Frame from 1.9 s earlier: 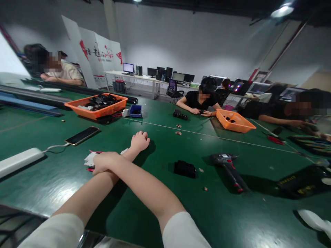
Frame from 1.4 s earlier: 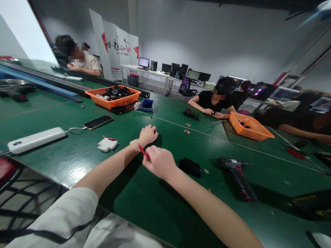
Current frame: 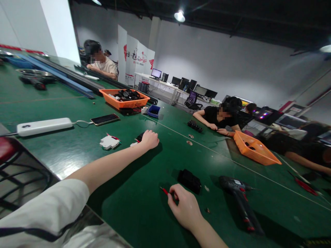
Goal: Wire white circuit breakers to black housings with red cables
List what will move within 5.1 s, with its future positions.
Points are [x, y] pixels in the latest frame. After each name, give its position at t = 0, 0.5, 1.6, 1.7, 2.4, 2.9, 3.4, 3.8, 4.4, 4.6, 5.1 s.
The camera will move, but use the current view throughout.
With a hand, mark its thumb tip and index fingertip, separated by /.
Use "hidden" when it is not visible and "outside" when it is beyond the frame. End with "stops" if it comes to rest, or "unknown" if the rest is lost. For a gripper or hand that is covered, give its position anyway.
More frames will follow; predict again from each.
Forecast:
white circuit breaker with green switch: [109, 143] [109, 143] [109, 143] [109, 143] [106, 139] [146, 158] [203, 221] [186, 213] stops
short red cable: [165, 192] [167, 194] hidden hidden hidden [169, 198] stops
short red cable: [113, 136] [113, 136] [113, 136] [112, 135] [109, 131] [148, 142] [199, 196] [180, 193] [180, 194] [181, 194] [184, 196]
white circuit breaker with red cables attached: [133, 144] hidden hidden hidden hidden hidden [134, 150] [133, 150] [119, 146] [106, 145] [102, 148]
black plastic housing with red cable: [140, 137] [140, 137] [140, 137] [140, 137] [140, 137] [140, 137] [140, 137] [140, 137] [136, 137] [127, 136] [124, 138]
right hand: [171, 195]/[170, 196] [172, 197]/[171, 197] [117, 152]/[120, 147] [102, 145]/[109, 136] [99, 147]/[110, 136] [141, 169]/[148, 144] [203, 238]/[202, 202] [186, 233]/[185, 199] [186, 225]/[186, 194] [186, 222]/[186, 194] [201, 203]/[195, 192]

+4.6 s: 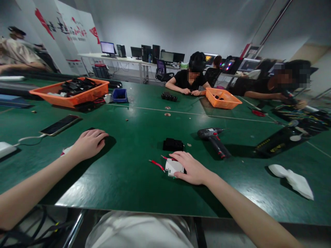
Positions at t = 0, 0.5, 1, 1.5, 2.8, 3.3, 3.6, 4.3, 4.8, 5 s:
white circuit breaker with green switch: [174, 167] [174, 169] [174, 169] [174, 169] [168, 170] stops
short red cable: [158, 165] [158, 165] [158, 165] [158, 165] [160, 175] [156, 170] stops
white circuit breaker with red cables attached: [69, 150] [61, 154] hidden hidden [57, 157] stops
black plastic housing with red cable: [90, 132] [84, 135] [92, 136] [92, 136] [92, 136] [92, 136] [92, 136] [86, 141] [83, 144] [83, 144]
left hand: [106, 140]/[109, 136] [112, 141]/[117, 137] [129, 122]/[130, 121] [112, 140]/[112, 139] [159, 168]/[169, 165] [160, 168]/[169, 164] [160, 163]/[167, 160] unknown
right hand: [174, 175]/[170, 156] [182, 157]/[177, 151] [198, 144]/[194, 147] [194, 149]/[193, 152] [180, 168]/[181, 168] [181, 166]/[181, 167] stops

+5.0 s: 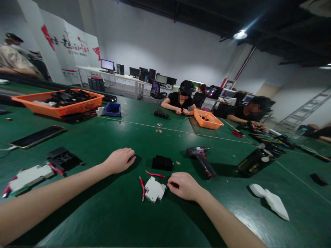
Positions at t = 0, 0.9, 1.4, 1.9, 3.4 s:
right hand: [170, 184]/[169, 186] [167, 185]/[163, 182] [170, 178]/[167, 176] [168, 178]/[166, 177] unknown

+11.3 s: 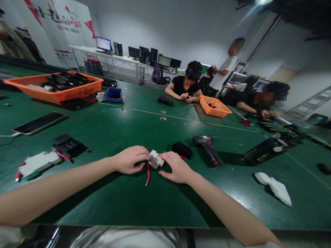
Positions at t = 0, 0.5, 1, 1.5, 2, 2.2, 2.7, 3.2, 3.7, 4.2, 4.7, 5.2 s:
white circuit breaker with green switch: [156, 160] [165, 156] [165, 154] [164, 158] [169, 162] [168, 162] [169, 164] [167, 164] stops
short red cable: [148, 173] [150, 172] [146, 148] [147, 150] [148, 154] [147, 154] [149, 157] [152, 163] stops
left hand: [143, 164]/[150, 162] [148, 172]/[149, 173] [144, 148]/[145, 148] [145, 151]/[146, 151] [145, 153]/[147, 153] [144, 154]/[147, 154] [146, 157]/[149, 156] [148, 163]/[152, 161] stops
right hand: [160, 173]/[157, 157] [171, 158]/[168, 155] [171, 157]/[168, 150] [170, 166]/[164, 152] [166, 168]/[168, 155] [166, 171]/[165, 153] [168, 169]/[166, 160] [164, 170]/[165, 160] [162, 172]/[164, 164] [163, 170]/[165, 162] stops

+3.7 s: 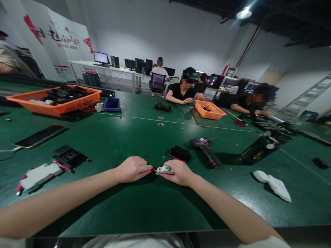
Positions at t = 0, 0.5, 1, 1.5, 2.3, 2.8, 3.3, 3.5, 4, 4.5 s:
white circuit breaker with green switch: [165, 170] [166, 169] [166, 168] [166, 168] [165, 171] [163, 174] [165, 171] [164, 170] [159, 168] [157, 161]
short red cable: [153, 170] [153, 168] [153, 168] [153, 168] [153, 170] [152, 173] [150, 170] [149, 170] [148, 167] [147, 160]
left hand: [150, 171]/[152, 169] [149, 170]/[152, 167] [149, 169]/[152, 166] [149, 170]/[152, 167] [149, 172]/[152, 169] [150, 175]/[150, 173] [151, 174]/[154, 168] [151, 173]/[154, 166] [149, 167]/[153, 166] [147, 161]/[151, 160]
right hand: [162, 176]/[163, 168] [163, 174]/[164, 166] [163, 174]/[164, 165] [163, 174]/[165, 165] [163, 176]/[164, 168] [160, 178]/[161, 172] [164, 178]/[162, 162] [165, 176]/[162, 167] [174, 160]/[172, 154] [199, 149]/[207, 150]

